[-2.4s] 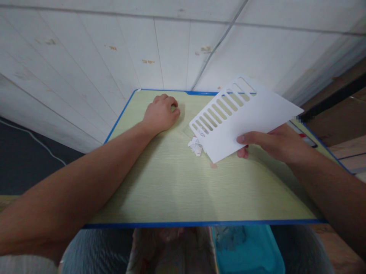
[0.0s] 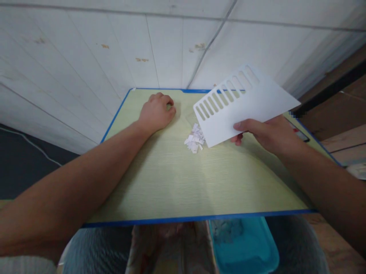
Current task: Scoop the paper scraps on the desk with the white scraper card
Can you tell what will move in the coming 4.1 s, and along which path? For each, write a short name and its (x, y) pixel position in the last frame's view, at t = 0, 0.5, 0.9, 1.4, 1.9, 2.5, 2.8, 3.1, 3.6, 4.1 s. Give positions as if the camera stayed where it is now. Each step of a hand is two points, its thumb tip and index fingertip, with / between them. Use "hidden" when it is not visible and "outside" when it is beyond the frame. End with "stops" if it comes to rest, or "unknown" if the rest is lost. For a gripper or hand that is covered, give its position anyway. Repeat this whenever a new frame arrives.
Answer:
white slotted scraper card: (243, 104) (233, 122) (224, 135) (223, 140) (258, 139) (278, 160) (277, 160) (279, 164) (258, 129) hidden
left hand: (172, 108)/(174, 107) (172, 108)/(174, 107) (172, 108)/(173, 108) (172, 108)/(172, 107) (166, 111)/(164, 107) (157, 149)/(154, 133) (160, 150)/(156, 132) (160, 149)/(156, 132) (159, 151)/(157, 136) (160, 150)/(156, 138)

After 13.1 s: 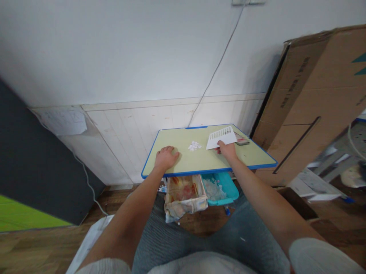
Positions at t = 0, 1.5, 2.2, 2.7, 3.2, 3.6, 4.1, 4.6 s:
white slotted scraper card: (221, 137) (217, 140) (219, 140) (220, 140) (228, 148) stops

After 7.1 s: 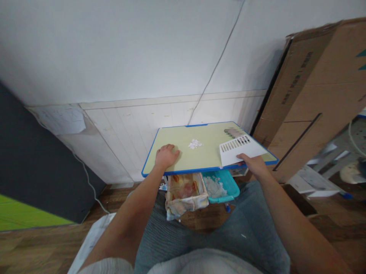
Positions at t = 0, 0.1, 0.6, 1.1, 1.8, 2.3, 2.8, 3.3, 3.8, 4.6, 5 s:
white slotted scraper card: (240, 150) (240, 150) (237, 150) (237, 151) (212, 130) (201, 130) (203, 126) (206, 122) (213, 126) (211, 126) (210, 127)
left hand: (177, 151)/(175, 148) (177, 151)/(175, 148) (177, 151)/(175, 148) (178, 151)/(175, 147) (174, 142)/(173, 141) (178, 135)/(177, 134) stops
right hand: (237, 156)/(239, 150) (237, 156)/(239, 150) (234, 155)/(237, 150) (234, 156)/(237, 151) (208, 135)/(209, 135) (200, 134)/(202, 137) (200, 131)/(202, 135) (202, 130)/(206, 137) (208, 133)/(213, 140) (205, 133)/(210, 140) (204, 134)/(210, 140)

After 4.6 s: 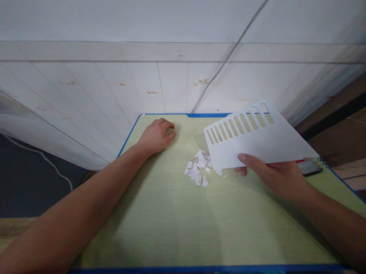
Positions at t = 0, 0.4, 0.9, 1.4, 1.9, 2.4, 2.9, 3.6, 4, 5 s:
white slotted scraper card: (257, 139) (255, 143) (249, 143) (252, 138) (249, 140) (248, 142) (249, 143) stops
right hand: (236, 155)/(245, 172) (235, 158)/(247, 178) (231, 158)/(244, 178) (232, 154)/(242, 173) (231, 155)/(242, 174) (230, 158)/(243, 177) (230, 157)/(240, 176) (229, 158)/(240, 176) (230, 158)/(241, 177) (233, 155)/(245, 172)

